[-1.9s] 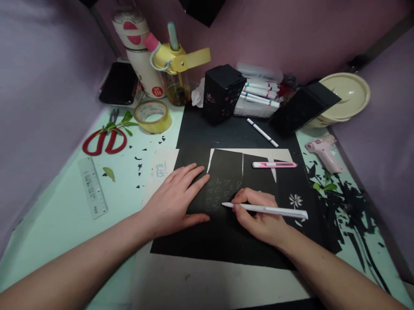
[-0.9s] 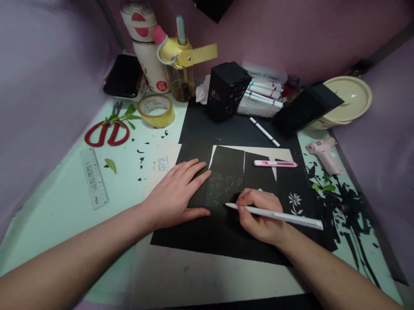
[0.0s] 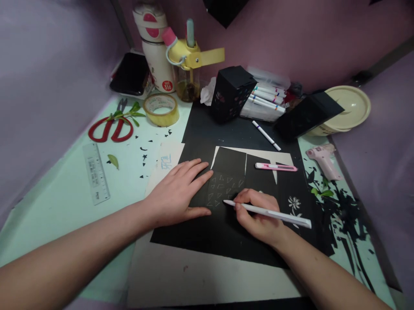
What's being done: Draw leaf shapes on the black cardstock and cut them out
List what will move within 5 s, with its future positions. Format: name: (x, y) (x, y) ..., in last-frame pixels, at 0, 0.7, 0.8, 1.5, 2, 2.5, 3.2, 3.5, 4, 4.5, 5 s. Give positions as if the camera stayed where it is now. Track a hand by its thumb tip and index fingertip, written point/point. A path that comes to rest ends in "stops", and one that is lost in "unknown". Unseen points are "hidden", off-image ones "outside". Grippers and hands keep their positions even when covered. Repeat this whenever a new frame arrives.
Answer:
white pen: (267, 213) (266, 211) (266, 212) (269, 209) (273, 212) (266, 212) (269, 211) (265, 212) (283, 217) (293, 218) (294, 230)
right hand: (237, 202)/(238, 209) (236, 202)/(236, 209) (237, 202)/(237, 209) (239, 200)/(242, 211) (240, 203)/(243, 212) (236, 203)/(237, 210) (239, 204)/(242, 214) (235, 204)/(238, 213) (245, 204)/(247, 213) (259, 193)/(259, 189) (251, 213)/(250, 218)

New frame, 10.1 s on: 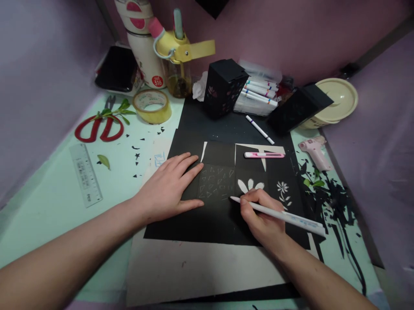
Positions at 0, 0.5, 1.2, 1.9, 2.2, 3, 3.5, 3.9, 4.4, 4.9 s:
white pen: (278, 214) (266, 213) (280, 220) (322, 226) (320, 224) (269, 214) (265, 213) stops
right hand: (242, 200)/(243, 209) (234, 201)/(233, 205) (244, 201)/(244, 205) (271, 198)/(273, 197) (266, 201)/(267, 202) (237, 203)/(237, 208) (235, 202)/(239, 212) stops

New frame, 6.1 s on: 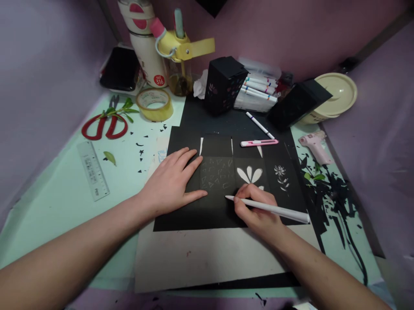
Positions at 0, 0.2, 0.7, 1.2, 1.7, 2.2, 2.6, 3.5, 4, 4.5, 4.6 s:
white pen: (267, 208) (267, 208) (273, 206) (269, 206) (284, 209) (291, 209) (294, 200) (253, 208) (250, 210) (257, 213) (258, 213)
right hand: (235, 197)/(241, 206) (235, 198)/(241, 207) (240, 195)/(246, 204) (237, 195)/(243, 204) (248, 194)/(252, 203) (256, 188)/(253, 188) (256, 187)/(256, 185) (225, 195)/(220, 194) (225, 193)/(224, 193) (227, 196)/(232, 202) (228, 196)/(232, 203)

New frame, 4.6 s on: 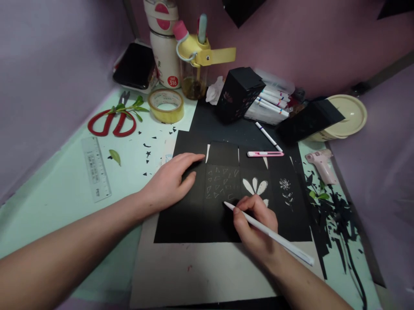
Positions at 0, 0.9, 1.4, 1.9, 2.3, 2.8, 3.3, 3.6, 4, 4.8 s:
white pen: (268, 232) (262, 231) (266, 231) (266, 233) (266, 232) (265, 233) (261, 249) (259, 258) (257, 236) (253, 230)
left hand: (194, 172)/(204, 158) (208, 196)/(212, 166) (209, 198)/(212, 165) (209, 198)/(211, 165) (209, 198)/(211, 165) (209, 198)/(210, 165) (209, 198)/(211, 166) (208, 198)/(210, 166) (207, 192)/(212, 167) (207, 192)/(213, 167)
right hand: (236, 209)/(241, 218) (230, 210)/(235, 218) (234, 208)/(241, 219) (232, 212)/(240, 222) (232, 212)/(240, 221) (231, 212)/(239, 221) (233, 223)/(229, 224) (226, 232)/(219, 235) (226, 217)/(230, 221) (224, 215)/(227, 219)

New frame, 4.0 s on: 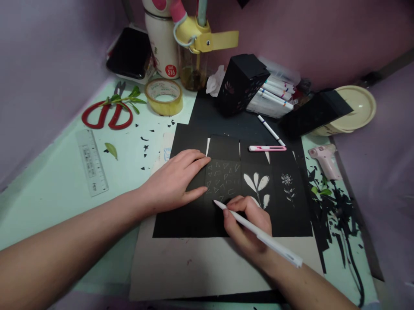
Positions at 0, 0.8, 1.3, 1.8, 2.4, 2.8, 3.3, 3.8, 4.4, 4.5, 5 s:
right hand: (226, 212)/(229, 216) (224, 210)/(226, 214) (226, 206)/(230, 214) (225, 211)/(229, 219) (223, 210)/(226, 215) (228, 212)/(232, 220) (224, 215)/(228, 223) (227, 213)/(233, 222) (223, 219)/(229, 230) (223, 220)/(229, 230) (229, 215)/(238, 228)

